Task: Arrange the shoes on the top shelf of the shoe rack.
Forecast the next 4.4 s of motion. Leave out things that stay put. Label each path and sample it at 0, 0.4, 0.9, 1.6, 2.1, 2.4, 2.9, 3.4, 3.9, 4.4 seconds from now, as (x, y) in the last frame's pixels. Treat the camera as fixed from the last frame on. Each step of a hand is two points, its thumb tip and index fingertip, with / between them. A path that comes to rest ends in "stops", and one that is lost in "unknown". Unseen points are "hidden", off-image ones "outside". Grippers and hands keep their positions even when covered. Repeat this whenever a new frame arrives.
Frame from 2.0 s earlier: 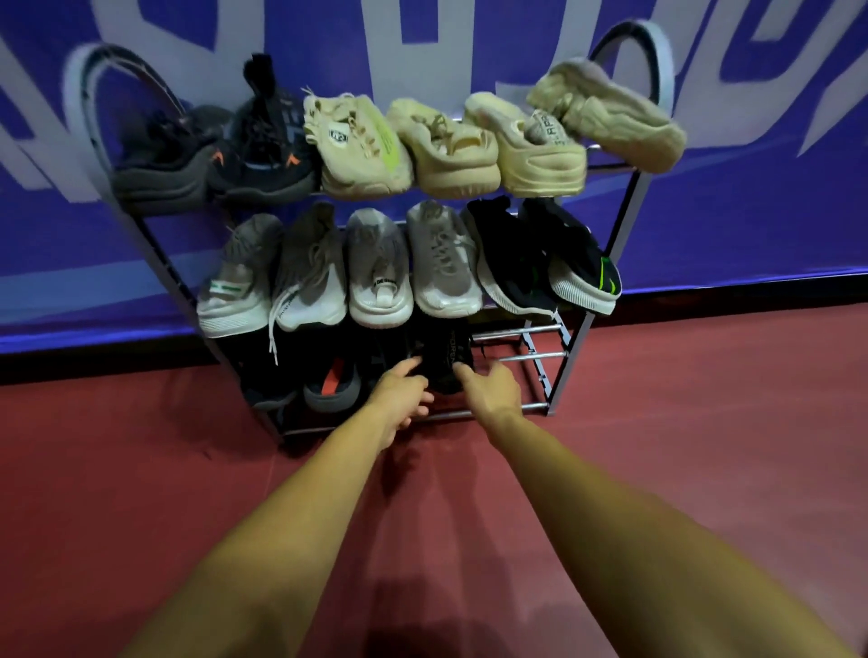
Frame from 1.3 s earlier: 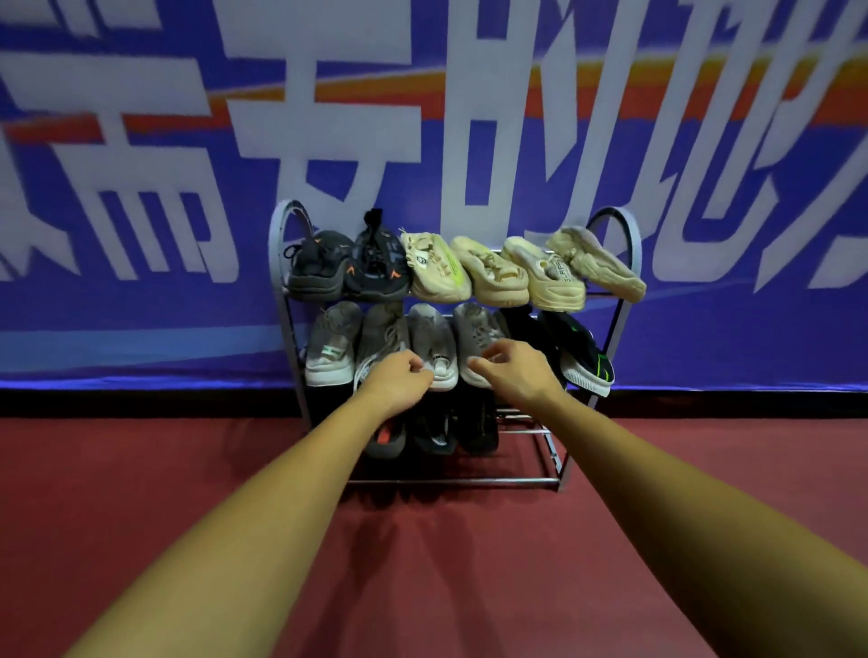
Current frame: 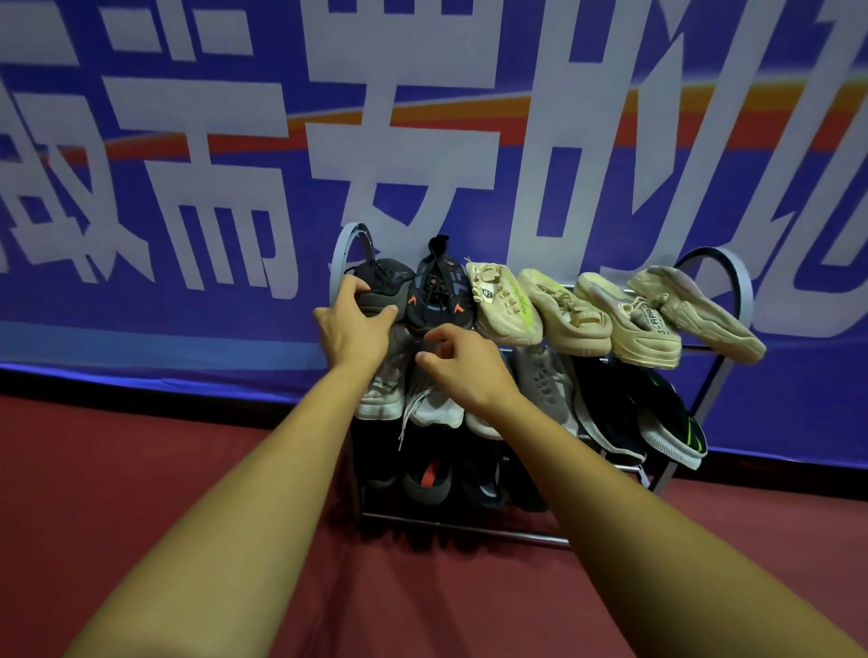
black sneaker with orange marks: (381, 286) (437, 237) (486, 301) (447, 281) (453, 294) (445, 298) (416, 283) (380, 286) stops
left hand: (393, 304)/(370, 292) (431, 261)/(408, 237) (407, 312)/(408, 280) (428, 290)/(398, 291) (459, 293)/(420, 292) (442, 301)/(424, 300) (399, 308)/(377, 291) (363, 308)/(360, 294) (354, 302)/(340, 296) (366, 297)/(346, 301)
right hand: (420, 351)/(425, 334) (462, 313)/(464, 305) (542, 294)/(528, 314) (531, 307)/(503, 328) (505, 338)/(509, 339) (498, 338)/(499, 339) (430, 312)/(454, 314) (389, 312)/(400, 310) (380, 300)/(392, 311) (392, 317)/(385, 317)

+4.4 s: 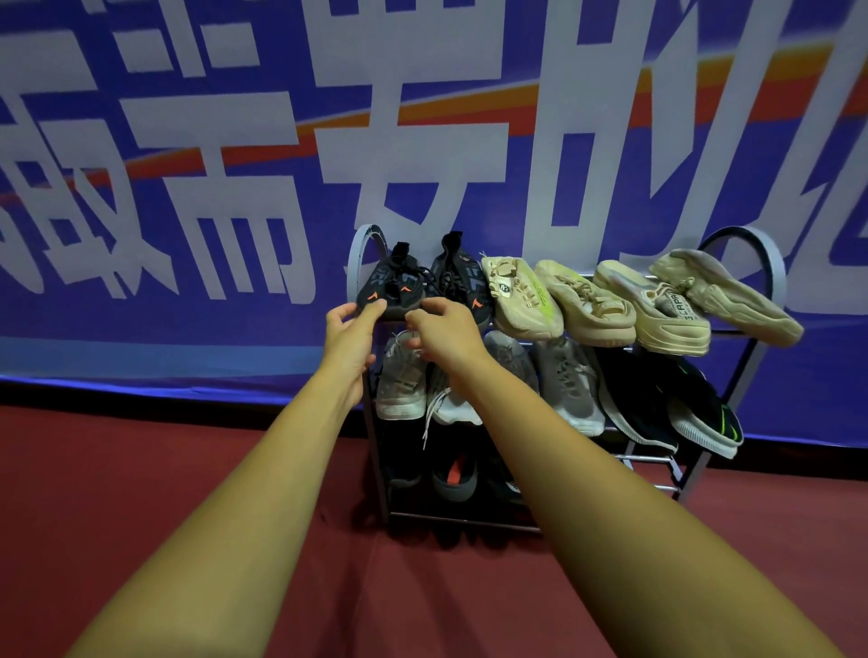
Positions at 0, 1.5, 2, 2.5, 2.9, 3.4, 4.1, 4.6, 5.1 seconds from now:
cream sneaker with lime stripe: (586, 304) (596, 296) (609, 294) (621, 253) (596, 262) (637, 296) (616, 298) (626, 298) (683, 316)
left hand: (383, 298)/(364, 303) (583, 333)/(580, 311) (588, 318)/(582, 303) (578, 279)/(586, 293) (537, 282)/(548, 285) (529, 266)/(524, 289) (561, 282)/(488, 283) (573, 294)/(524, 270) (630, 332)/(592, 308)
right hand: (410, 317)/(403, 317) (618, 332)/(615, 312) (617, 304)/(623, 302) (613, 310)/(623, 298) (627, 302)/(633, 284) (635, 291)/(627, 309) (647, 313)/(630, 318) (655, 343)/(655, 345) (626, 347)/(626, 346)

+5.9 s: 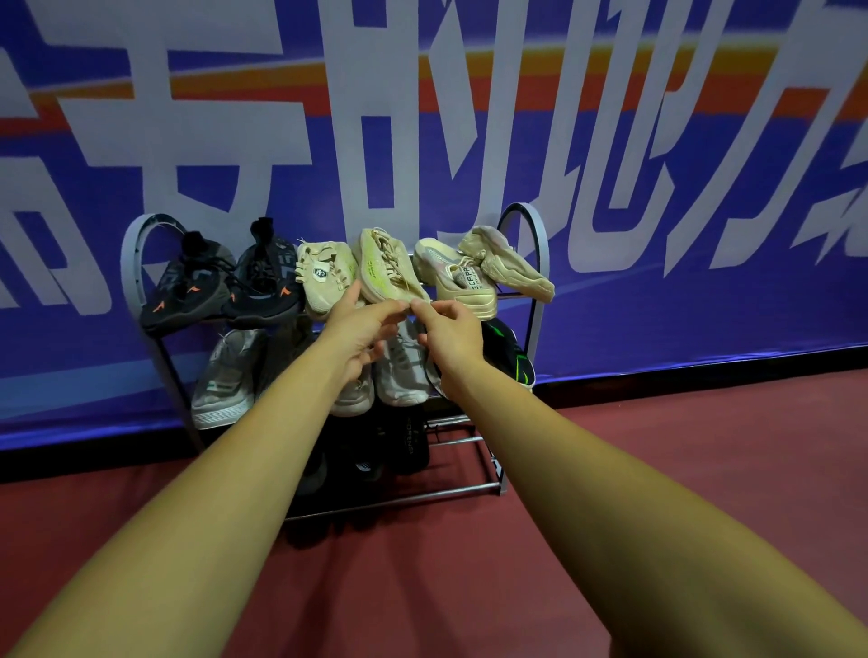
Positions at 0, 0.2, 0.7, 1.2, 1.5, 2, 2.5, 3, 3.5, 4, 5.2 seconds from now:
cream sneaker with pink and grey patches: (456, 277) (456, 277) (462, 272) (453, 263) (440, 232) (392, 241) (419, 263) (379, 268) (350, 261) (365, 269) (446, 272)
left hand: (408, 301)/(387, 275) (404, 296)/(385, 275) (410, 303)/(402, 286) (412, 309)/(395, 285) (402, 276)/(402, 283) (366, 274)/(364, 278) (372, 271)/(363, 282) (304, 244)/(305, 262) (393, 272)/(375, 272) (390, 285)/(373, 283) (466, 299)/(412, 268)
right hand: (409, 299)/(417, 309) (420, 300)/(419, 305) (469, 277)/(478, 320) (464, 276)/(463, 290) (448, 276)/(450, 285) (447, 250)/(421, 280) (439, 260)/(435, 279) (455, 271)/(460, 279) (446, 286)/(443, 285) (444, 300)/(447, 301) (506, 291)/(490, 314)

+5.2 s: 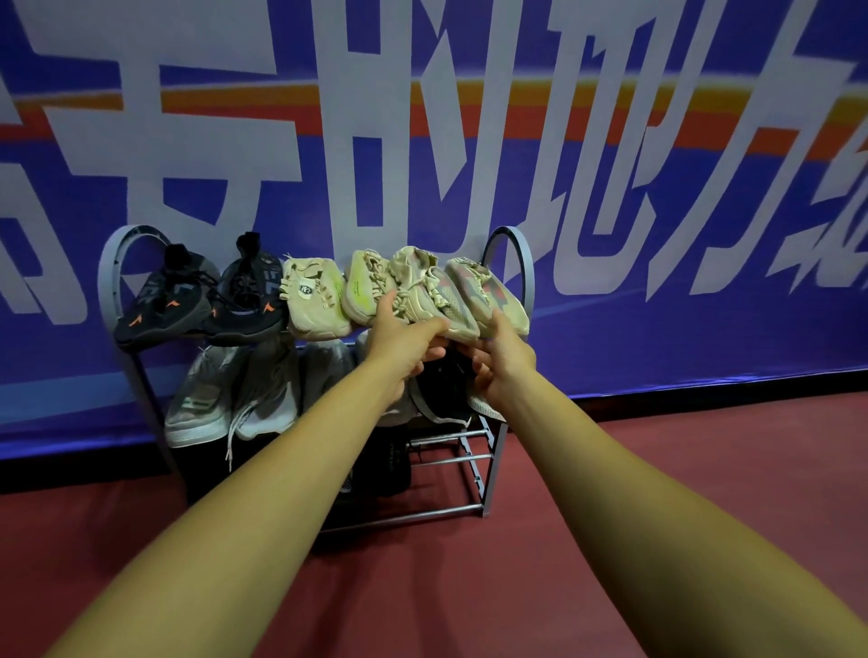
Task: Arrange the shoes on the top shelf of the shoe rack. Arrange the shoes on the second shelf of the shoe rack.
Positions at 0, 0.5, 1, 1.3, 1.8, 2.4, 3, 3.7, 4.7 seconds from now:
white sneaker with green heel tab: (205, 396) (205, 396) (205, 396) (205, 396) (205, 396) (205, 396) (202, 386) (214, 411) (281, 387)
left hand: (450, 321)/(398, 288) (447, 322)/(395, 280) (449, 312)/(400, 287) (418, 325)/(402, 300) (287, 381)/(291, 375) (194, 420)/(189, 404) (188, 406)/(183, 388) (188, 430)/(203, 416) (193, 389)/(206, 422)
right hand: (491, 313)/(474, 336) (493, 328)/(489, 332) (491, 320)/(485, 333) (460, 338)/(453, 344) (307, 377)/(310, 399) (216, 420)/(228, 410) (223, 424)/(226, 428) (255, 392)/(262, 414) (333, 378)/(333, 385)

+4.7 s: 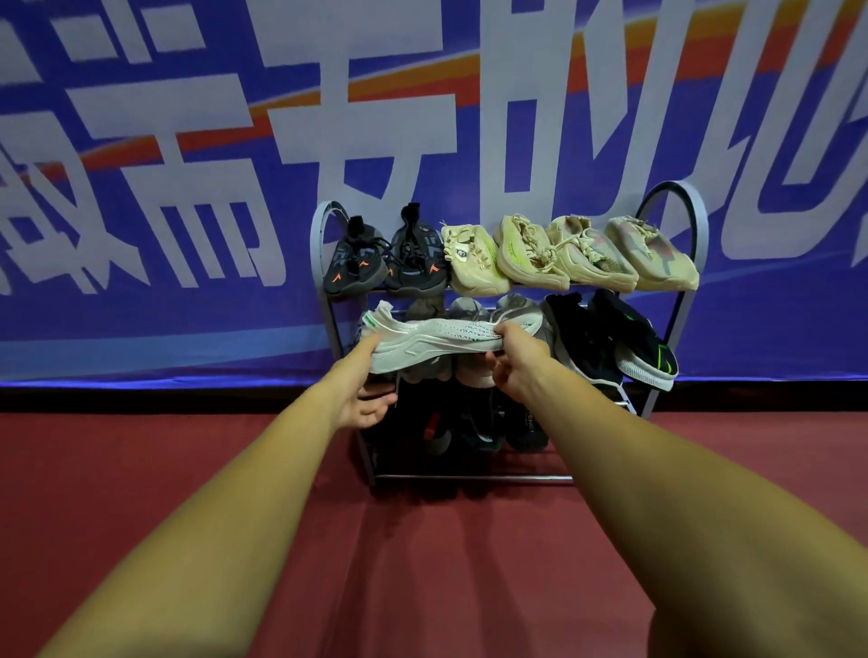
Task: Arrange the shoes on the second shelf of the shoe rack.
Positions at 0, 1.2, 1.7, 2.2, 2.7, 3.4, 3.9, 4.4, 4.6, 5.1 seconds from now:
white sneaker with green heel tab: (448, 338) (420, 344) (417, 353) (408, 350) (383, 337) (364, 337) (363, 337) (376, 347) stops
left hand: (384, 333)/(388, 363) (392, 341)/(370, 349) (408, 357)/(401, 355) (404, 344)/(402, 347) (366, 373)/(365, 359) (354, 381)/(360, 359) (370, 378)/(361, 372) (378, 374)/(378, 359) (412, 373)/(409, 355) (475, 380)/(465, 356)
right hand: (492, 332)/(491, 339) (491, 345)/(493, 349) (466, 381)/(474, 377) (431, 384)/(435, 378) (396, 358)/(404, 364) (376, 376)/(389, 365) (370, 390)/(380, 380) (453, 372)/(453, 360) (477, 373)/(474, 362) (505, 378)/(501, 365)

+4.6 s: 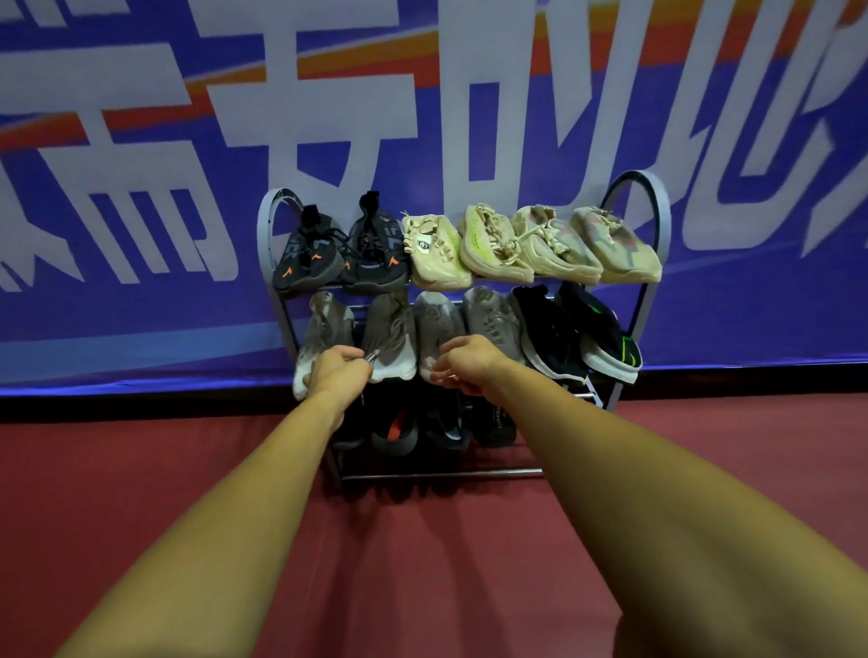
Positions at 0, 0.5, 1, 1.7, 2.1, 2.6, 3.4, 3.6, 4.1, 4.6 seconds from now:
white knit sneaker: (439, 330) (439, 330) (440, 333) (449, 347) (443, 355) (438, 350) (451, 332) (438, 333) (427, 340) (432, 337)
left hand: (372, 373)/(369, 354) (439, 378)/(428, 353) (440, 372)/(437, 353) (438, 363)/(429, 352) (437, 339)/(422, 355) (421, 355)/(420, 356) (408, 337)/(409, 341) (377, 341)/(389, 348) (412, 329)/(395, 348) (424, 328)/(393, 347)
right hand: (440, 371)/(438, 360) (470, 375)/(466, 362) (454, 378)/(462, 376) (456, 320)/(457, 341) (448, 333)/(450, 344) (440, 323)/(443, 344) (461, 331)/(466, 338) (476, 320)/(484, 331) (491, 341)/(496, 342) (506, 354)/(506, 346)

